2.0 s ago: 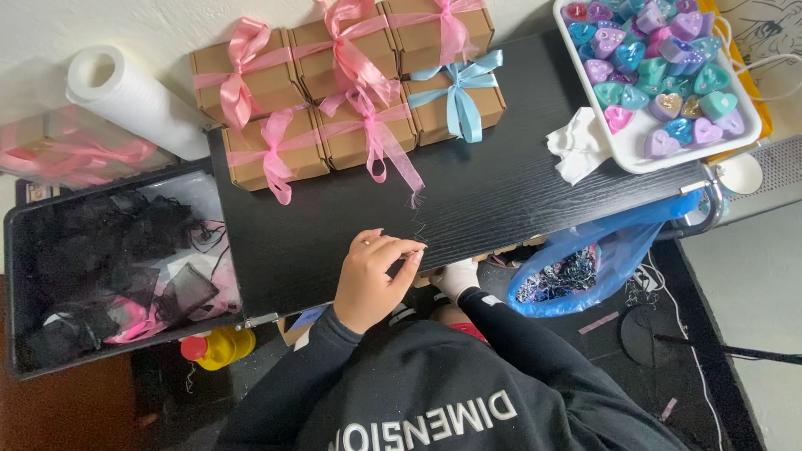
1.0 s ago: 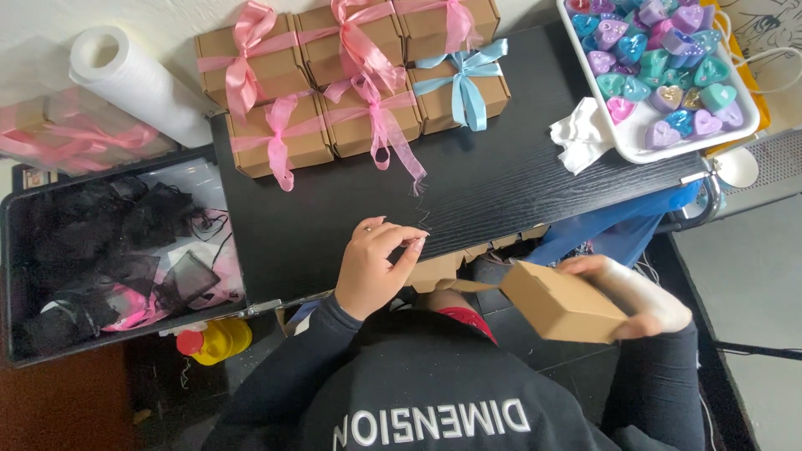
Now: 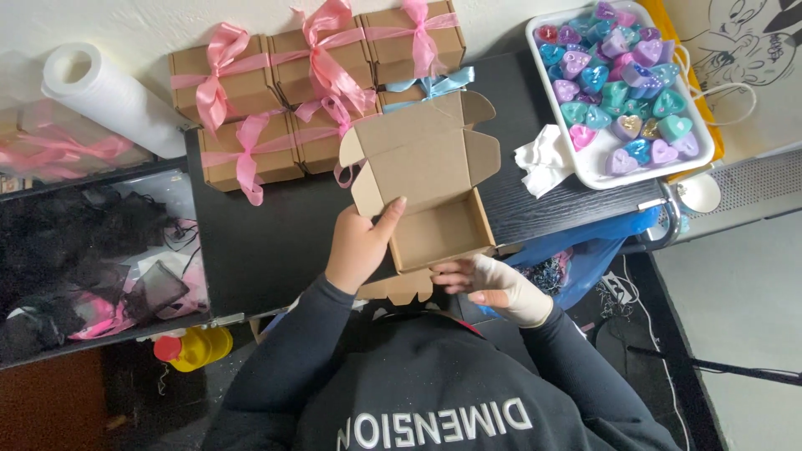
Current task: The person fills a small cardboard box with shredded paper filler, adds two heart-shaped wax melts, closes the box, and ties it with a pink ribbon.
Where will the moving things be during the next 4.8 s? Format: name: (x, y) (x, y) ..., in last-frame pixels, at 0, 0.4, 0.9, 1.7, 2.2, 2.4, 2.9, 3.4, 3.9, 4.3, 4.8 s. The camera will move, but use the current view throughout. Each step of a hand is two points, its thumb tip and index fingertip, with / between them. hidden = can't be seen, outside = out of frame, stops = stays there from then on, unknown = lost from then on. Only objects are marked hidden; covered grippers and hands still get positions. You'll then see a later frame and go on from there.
small brown cardboard box: (432, 198) (424, 178) stops
clump of black and white shredded paper: hidden hidden hidden hidden hidden (525, 248) (522, 246) (486, 254) (490, 252) (510, 245) (546, 240)
blue plastic bag of shredded paper: (576, 261) (576, 261) (563, 244) (557, 242) (546, 246) (542, 244) (544, 251) (542, 250) (546, 249) (540, 249) (527, 253)
left hand: (401, 203)/(401, 201) (389, 173)/(367, 159) (473, 287)/(474, 280) (458, 261)/(465, 249) (460, 268)/(469, 249) (460, 263)/(466, 245) (466, 251)/(460, 245) (463, 251)/(464, 239) (475, 266)/(467, 257) (469, 265)/(465, 257) (463, 262)/(453, 263)
right hand: (470, 297)/(444, 255) (522, 277)/(515, 280) (481, 264)/(483, 237) (484, 283)/(484, 271) (524, 257)/(526, 251) (536, 245)/(536, 241) (545, 241)/(535, 229) (493, 257)/(490, 247) (494, 250)/(486, 242) (526, 234)/(513, 232) (549, 226)/(543, 223)

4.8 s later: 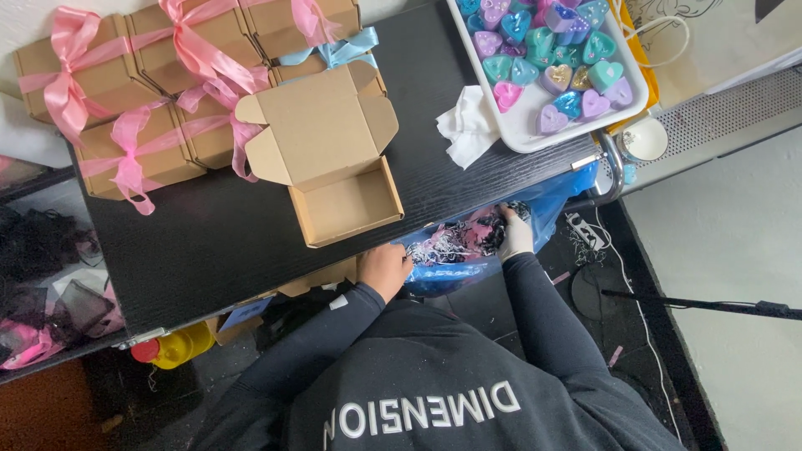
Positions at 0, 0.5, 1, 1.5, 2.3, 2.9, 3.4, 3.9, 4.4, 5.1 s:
clump of black and white shredded paper: (504, 220) (500, 217) (437, 256) (487, 246) (381, 281) (288, 291) (296, 330) hidden hidden (353, 223)
blue plastic bag of shredded paper: (476, 243) (474, 244) (489, 237) (474, 247) (305, 372) stops
left hand: (412, 259)/(402, 260) (412, 260)/(406, 238) (406, 262)/(421, 232) (413, 259)/(420, 232) (358, 231)/(397, 246) (291, 296)/(302, 252) (219, 297)/(284, 230) (315, 247)/(348, 221) (312, 231)/(336, 206) (377, 245)/(364, 180)
right hand: (505, 206)/(499, 202) (494, 208)/(488, 207) (416, 250)/(415, 249) (485, 232)/(472, 224) (375, 294)/(391, 284) (284, 370)/(256, 349) (306, 349)/(285, 299) (304, 264)/(255, 243) (320, 292)/(289, 263) (393, 240)/(401, 198)

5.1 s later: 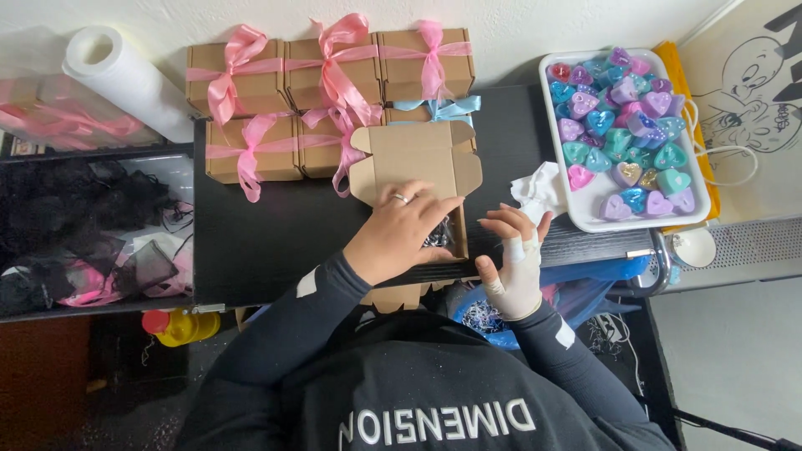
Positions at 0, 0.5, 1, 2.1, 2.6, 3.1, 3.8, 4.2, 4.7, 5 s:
clump of black and white shredded paper: (437, 233) (417, 231) (414, 235) (416, 239) (417, 243) (391, 243) (412, 243) (419, 241) stops
left hand: (452, 258)/(459, 198) (410, 266)/(396, 252) (413, 290)/(392, 262) (408, 294)/(402, 253) (407, 294)/(407, 244) (377, 285)/(372, 253) (410, 276)/(388, 244) (405, 266)/(396, 247) (405, 273)/(397, 259) (410, 279)/(393, 268)
right hand: (475, 256)/(485, 222) (438, 267)/(438, 240) (441, 286)/(448, 242) (438, 280)/(440, 256) (444, 291)/(446, 251) (385, 284)/(393, 235) (440, 283)/(443, 267) (437, 288)/(449, 262) (439, 289)/(441, 267) (435, 283)/(446, 266)

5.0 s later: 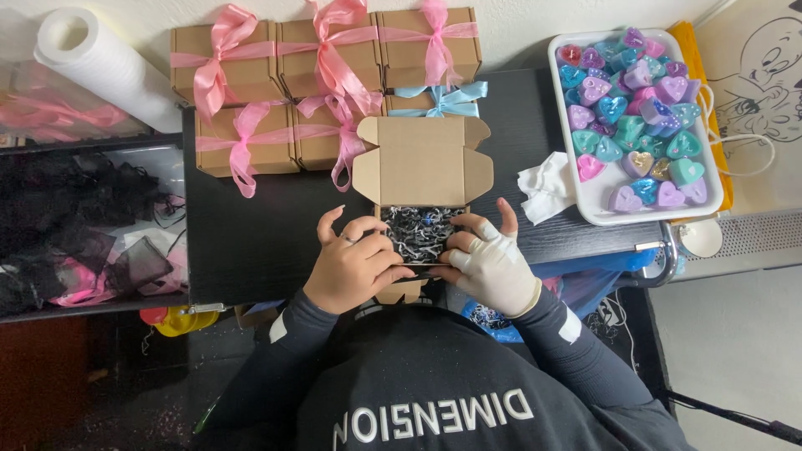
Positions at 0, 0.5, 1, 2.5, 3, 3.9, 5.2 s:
clump of black and white shredded paper: (420, 233) (419, 234) (413, 210) stops
crumpled white tissue: (546, 188) (546, 188) (540, 185) hidden hidden hidden (530, 222)
pink heart-shaped wax melt: (589, 167) (589, 167) (589, 167) (592, 186) (505, 236) (486, 239) (461, 253)
teal heart-shaped wax melt: (585, 142) (585, 142) (585, 142) (585, 142) (585, 142) (582, 146) (495, 234)
left hand: (411, 273)/(393, 262) (412, 272)/(388, 258) (402, 256)/(379, 234) (484, 306)/(494, 285) (482, 306)/(489, 290) (470, 256)/(471, 239) (469, 270)/(465, 231)
right hand: (437, 276)/(447, 259) (427, 275)/(437, 261) (516, 214)/(539, 175) (587, 201)/(613, 174) (496, 254)/(517, 230) (588, 140)/(602, 136) (510, 231)/(504, 227)

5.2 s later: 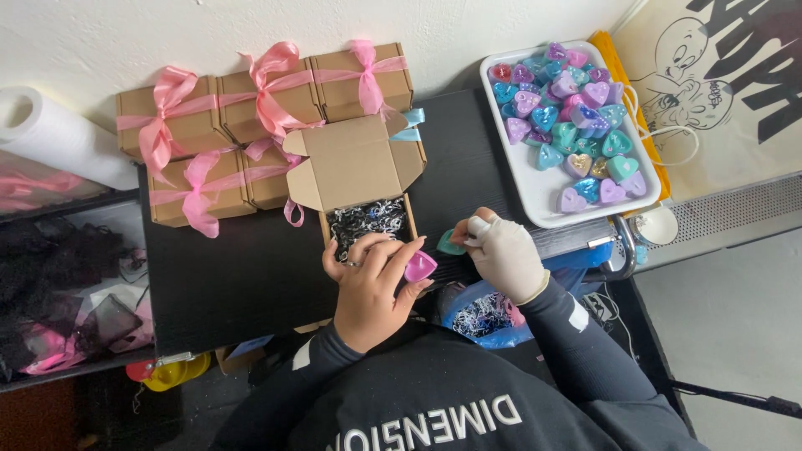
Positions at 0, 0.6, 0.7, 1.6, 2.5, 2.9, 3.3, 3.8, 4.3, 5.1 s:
crumpled white tissue: (477, 228) (474, 233) (459, 236) (445, 252) (426, 276) (428, 276) (430, 295) (485, 270) (500, 249) (517, 255)
pink heart-shaped wax melt: (419, 266) (400, 281) (407, 281) (408, 279) (415, 284) (424, 300) (418, 280) (323, 278) (308, 273) (308, 273)
teal heart-shaped wax melt: (451, 243) (440, 243) (440, 243) (440, 243) (440, 243) (440, 243) (440, 243) (440, 243) (440, 243) (462, 256)
left hand: (429, 281)/(419, 244) (407, 296)/(400, 254) (415, 299)/(408, 256) (416, 292)/(406, 259) (418, 300)/(410, 270) (422, 317)/(427, 290) (415, 318)/(421, 285) (335, 291)/(316, 258) (321, 283)/(283, 240) (452, 260)/(459, 231)
right hand: (466, 239)/(459, 235) (458, 251)/(458, 201) (438, 253)/(442, 207) (470, 252)/(465, 236) (427, 291)/(408, 258) (430, 303)/(405, 251) (422, 297)/(414, 280) (474, 269)/(475, 264) (501, 247)/(500, 224) (524, 251)/(520, 234)

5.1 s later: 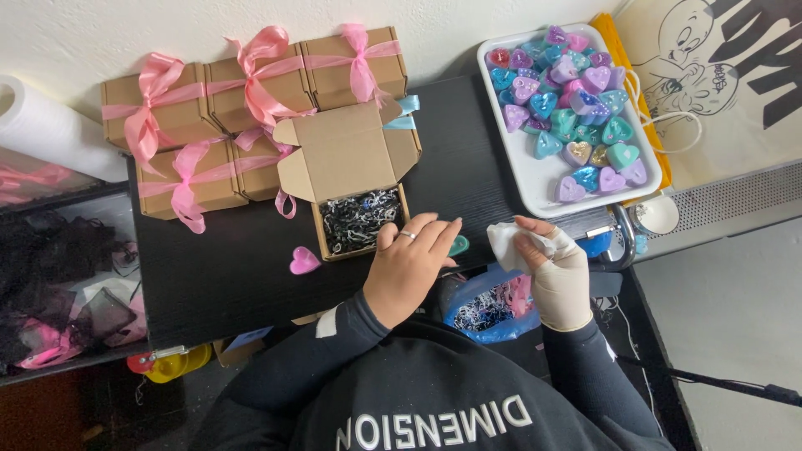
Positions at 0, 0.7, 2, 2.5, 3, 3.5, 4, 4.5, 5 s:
crumpled white tissue: (514, 244) (452, 266) (439, 284) (459, 276) (444, 222) (477, 183) stops
teal heart-shaped wax melt: (457, 246) (416, 264) (433, 275) (400, 280) (339, 275) (277, 293) (289, 287) (296, 283) (296, 283)
left hand: (447, 250)/(455, 220) (437, 287)/(410, 225) (441, 322)/(438, 257) (421, 309)/(407, 259) (305, 277)/(361, 264) (301, 307)/(273, 274) (307, 299)/(277, 269) (121, 307)/(102, 300) (90, 312)/(77, 320)
right hand: (521, 240)/(517, 223) (442, 266)/(446, 244) (449, 278)/(430, 274) (445, 272)/(439, 270) (445, 256)/(445, 230) (447, 227)/(479, 187) (400, 259)/(411, 233) (402, 248)/(421, 229) (407, 240)/(424, 227)

